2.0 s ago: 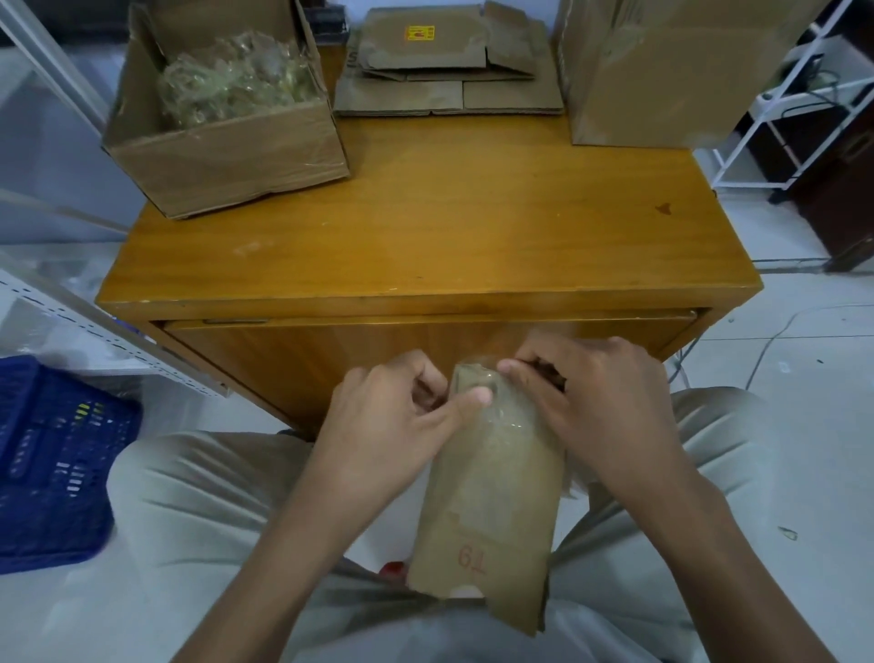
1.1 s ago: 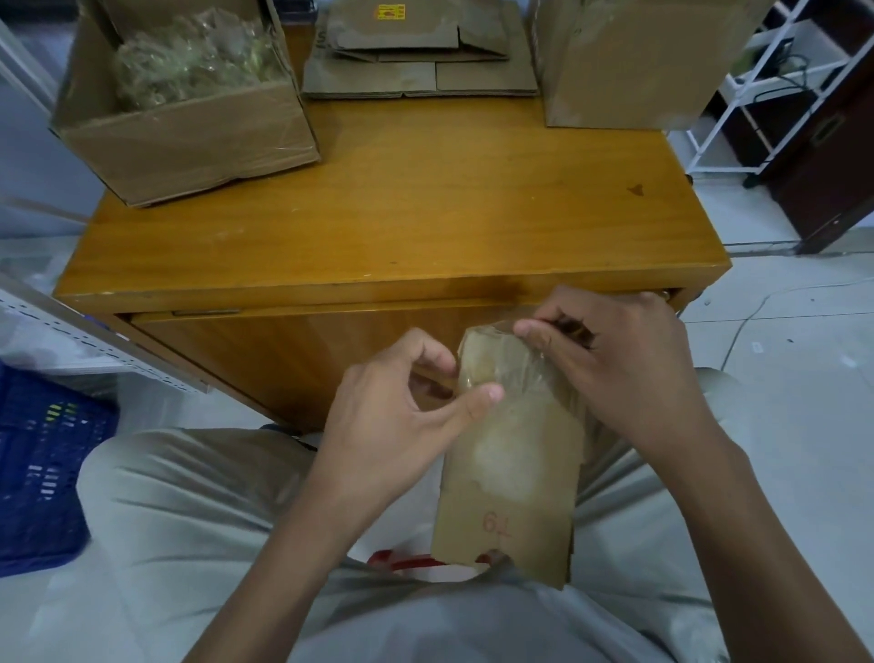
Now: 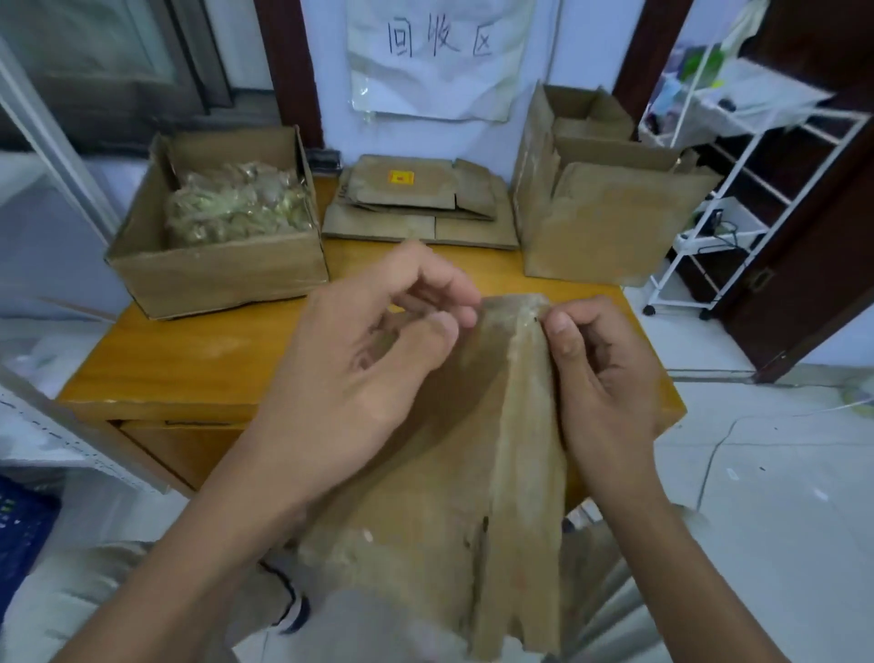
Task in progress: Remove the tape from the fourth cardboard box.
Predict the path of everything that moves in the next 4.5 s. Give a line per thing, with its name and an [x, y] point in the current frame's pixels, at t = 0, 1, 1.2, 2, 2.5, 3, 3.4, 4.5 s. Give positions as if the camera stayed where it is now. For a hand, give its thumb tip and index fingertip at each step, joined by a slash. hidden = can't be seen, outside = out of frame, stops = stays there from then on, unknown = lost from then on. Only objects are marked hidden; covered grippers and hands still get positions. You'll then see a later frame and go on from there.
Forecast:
small brown cardboard box: [457, 472] [394, 341] [392, 337] [395, 329] [406, 333] [420, 329] [443, 329] [498, 301]
clear packing tape strip: [526, 328] [515, 309] [515, 304] [526, 301] [528, 305] [520, 316] [523, 299] [619, 297]
left hand: [454, 317]/[475, 305] [505, 357]/[478, 283] [503, 364]/[476, 298] [503, 365]/[476, 303] [500, 363]/[477, 304] [499, 346]/[486, 282] [480, 298]/[512, 259] [565, 382]/[548, 279]
right hand: [560, 317]/[543, 340] [520, 296]/[520, 305] [524, 294]/[517, 303] [524, 282]/[525, 294] [532, 291]/[522, 316] [518, 329]/[511, 330] [530, 318]/[527, 329] [586, 378]/[611, 363]

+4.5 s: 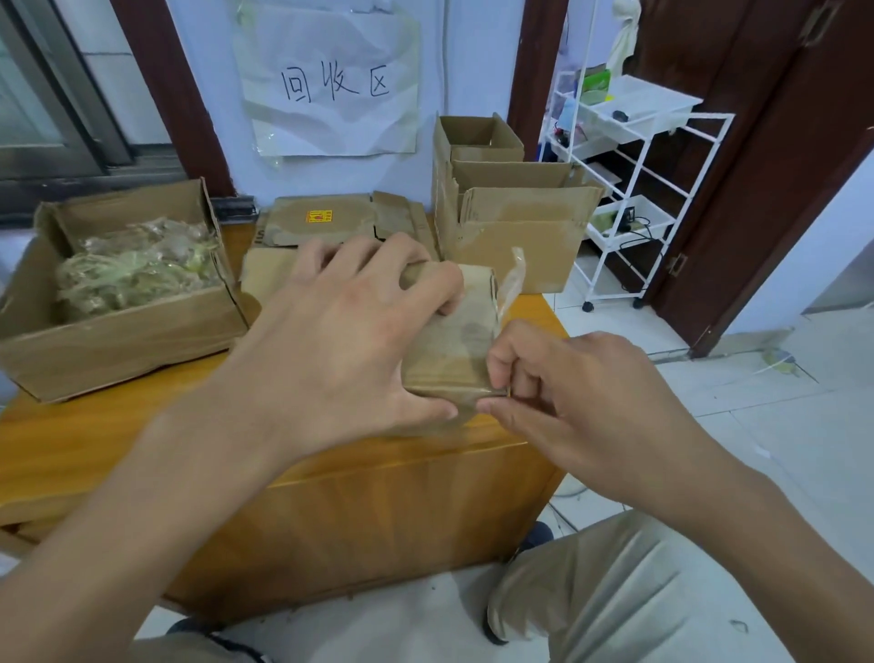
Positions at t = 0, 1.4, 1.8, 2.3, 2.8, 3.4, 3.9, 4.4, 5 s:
small brown cardboard box: [389, 342] [397, 369] [388, 371] [394, 375] [397, 368] [400, 382] [405, 379] [408, 381] [407, 388]
clear packing tape strip: [501, 321] [509, 312] [506, 363] [512, 378] [516, 368] [515, 378] [517, 379] [525, 368] [533, 376]
left hand: [464, 412]/[436, 312] [484, 372]/[455, 271] [470, 453]/[414, 285] [455, 451]/[404, 298] [473, 443]/[422, 288] [486, 458]/[424, 298] [516, 443]/[428, 297] [514, 444]/[422, 309] [516, 454]/[416, 322]
right hand: [483, 404]/[504, 385] [533, 348]/[526, 302] [497, 421]/[517, 351] [507, 413]/[491, 377] [540, 364]/[540, 383] [485, 373]/[508, 391] [482, 386]/[505, 386] [522, 355]/[542, 380] [545, 377]/[558, 396]

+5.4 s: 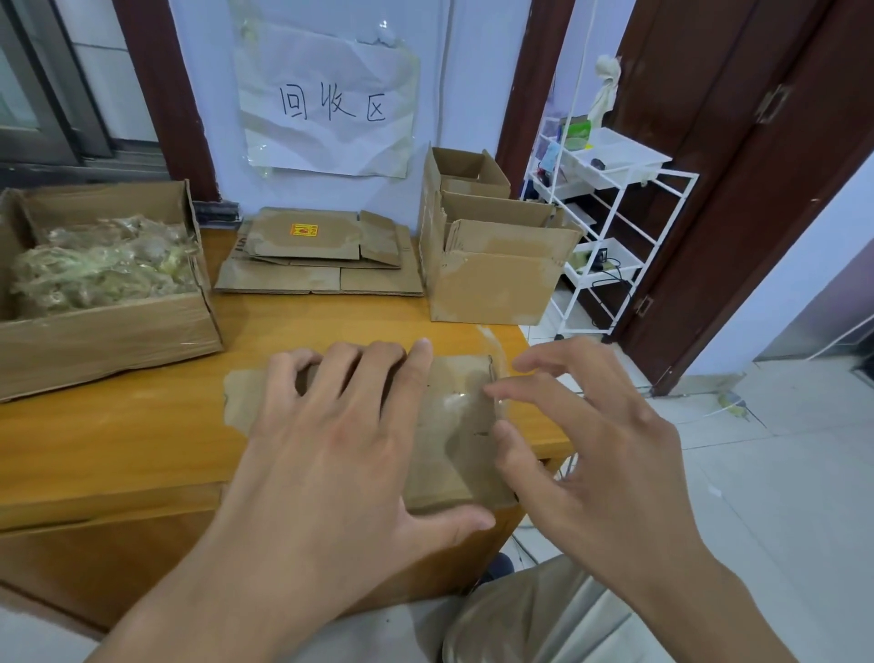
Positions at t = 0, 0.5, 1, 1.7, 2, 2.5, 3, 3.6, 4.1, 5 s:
small brown cardboard box: [389, 431] [386, 436] [379, 432] [383, 421] [387, 422] [373, 412] [386, 412] [383, 416] [383, 419] [369, 393]
clear packing tape strip: [500, 403] [511, 416] [507, 419] [514, 418] [524, 450] [509, 427] [522, 445] [515, 428] [511, 435] [492, 386]
left hand: [492, 507]/[394, 364] [495, 512]/[397, 373] [479, 495]/[378, 370] [483, 465]/[379, 362] [485, 462]/[383, 356] [477, 455]/[380, 354] [484, 453]/[384, 347] [480, 459]/[385, 350] [482, 466]/[389, 353] [473, 434]/[378, 339]
right hand: [504, 422]/[487, 402] [515, 427]/[500, 410] [485, 403]/[488, 352] [496, 374]/[500, 382] [506, 380]/[518, 398] [481, 371]/[486, 379] [510, 336]/[514, 359] [479, 366]/[481, 360] [480, 376]/[485, 383] [510, 340]/[499, 360]

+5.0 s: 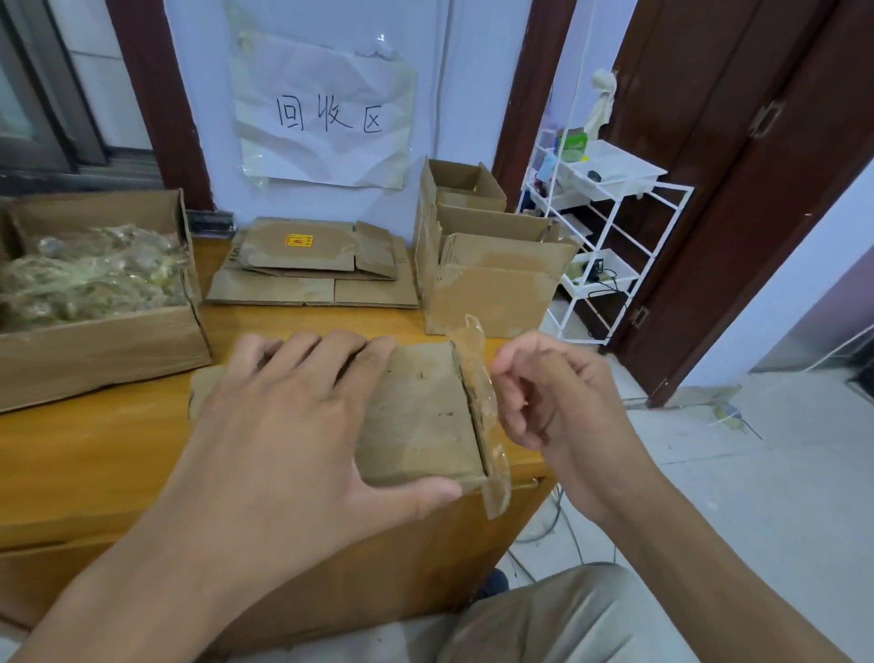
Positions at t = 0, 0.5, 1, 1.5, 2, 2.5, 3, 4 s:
small brown cardboard box: [358, 417] [153, 346] outside outside outside [209, 355] [340, 388] [377, 373]
clear packing tape strip: [485, 410] [331, 315] outside outside outside [341, 319] [437, 417] [407, 453]
left hand: [465, 462]/[369, 358] [290, 403]/[179, 268] outside outside outside [306, 433]/[201, 274] [395, 481]/[341, 361] [379, 453]/[373, 389]
right hand: [505, 361]/[493, 383] [380, 309]/[376, 305] [107, 204]/[88, 207] [2, 223]/[25, 245] outside [284, 210]/[364, 307] [439, 370]/[432, 415] [376, 472]/[379, 490]

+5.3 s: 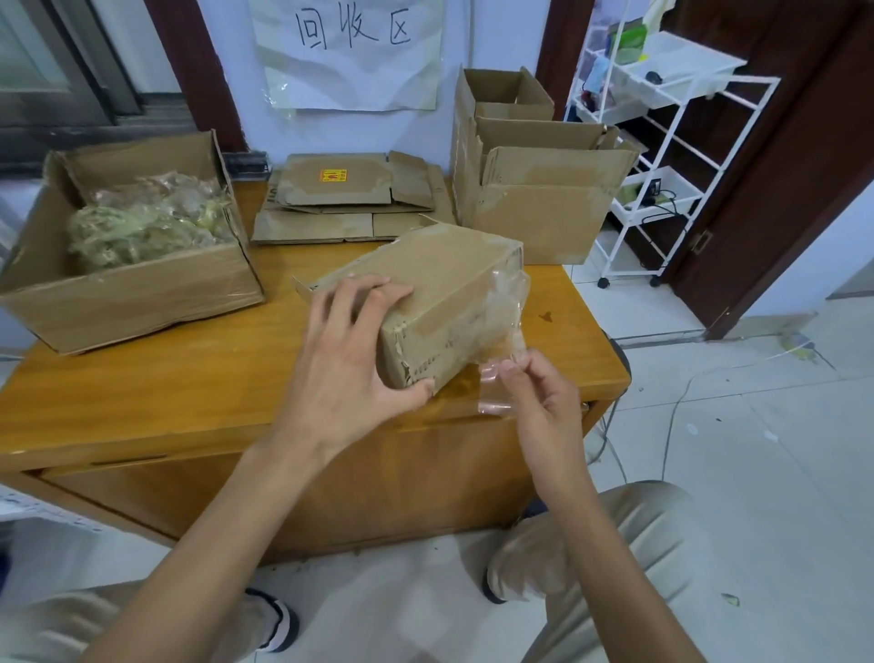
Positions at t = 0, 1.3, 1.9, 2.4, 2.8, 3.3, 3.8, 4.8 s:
small brown cardboard box: [426, 303] [383, 250] [371, 252] [346, 259] [336, 271] [336, 297] [345, 310] [354, 323]
clear packing tape strip: [501, 349] [484, 342] [493, 340] [457, 257] [436, 267] [441, 310] [443, 308] [462, 328]
left hand: [433, 388]/[401, 291] [388, 382]/[358, 285] [396, 312]/[380, 118] [405, 343]/[304, 170] [395, 349]/[297, 189] [392, 367]/[297, 232] [395, 381]/[305, 244] [391, 397]/[313, 266]
right hand: [507, 365]/[495, 382] [470, 220]/[470, 191] [411, 333]/[428, 200] [420, 326]/[423, 260] [432, 313]/[438, 279] [462, 314]/[474, 324] [450, 324]/[483, 340] [469, 318]/[484, 366]

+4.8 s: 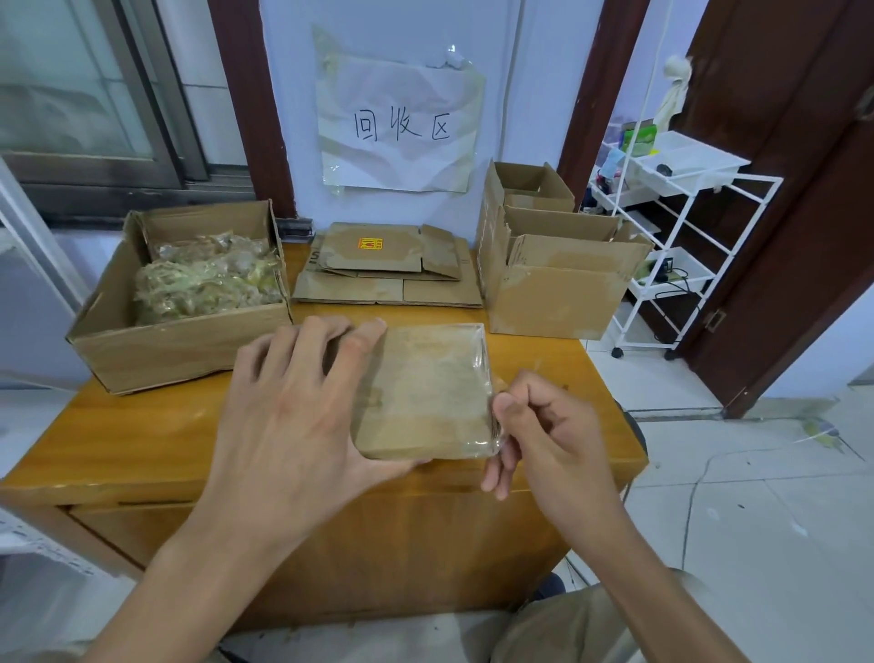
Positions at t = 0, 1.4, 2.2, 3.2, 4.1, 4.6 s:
small brown cardboard box: [393, 391] [402, 391] [401, 386] [407, 339] [413, 350] [414, 340]
clear packing tape strip: [492, 403] [493, 382] [505, 353] [384, 218] [406, 257] [426, 254]
left hand: [422, 463]/[361, 336] [428, 475]/[375, 341] [484, 317]/[493, 296] [344, 232]/[332, 269] [380, 265]/[387, 269] [408, 256]/[415, 262]
right hand: [499, 394]/[511, 441] [498, 353]/[504, 363] [511, 308]/[506, 341] [409, 225]/[395, 225] [444, 245]/[427, 242] [454, 249]/[434, 247]

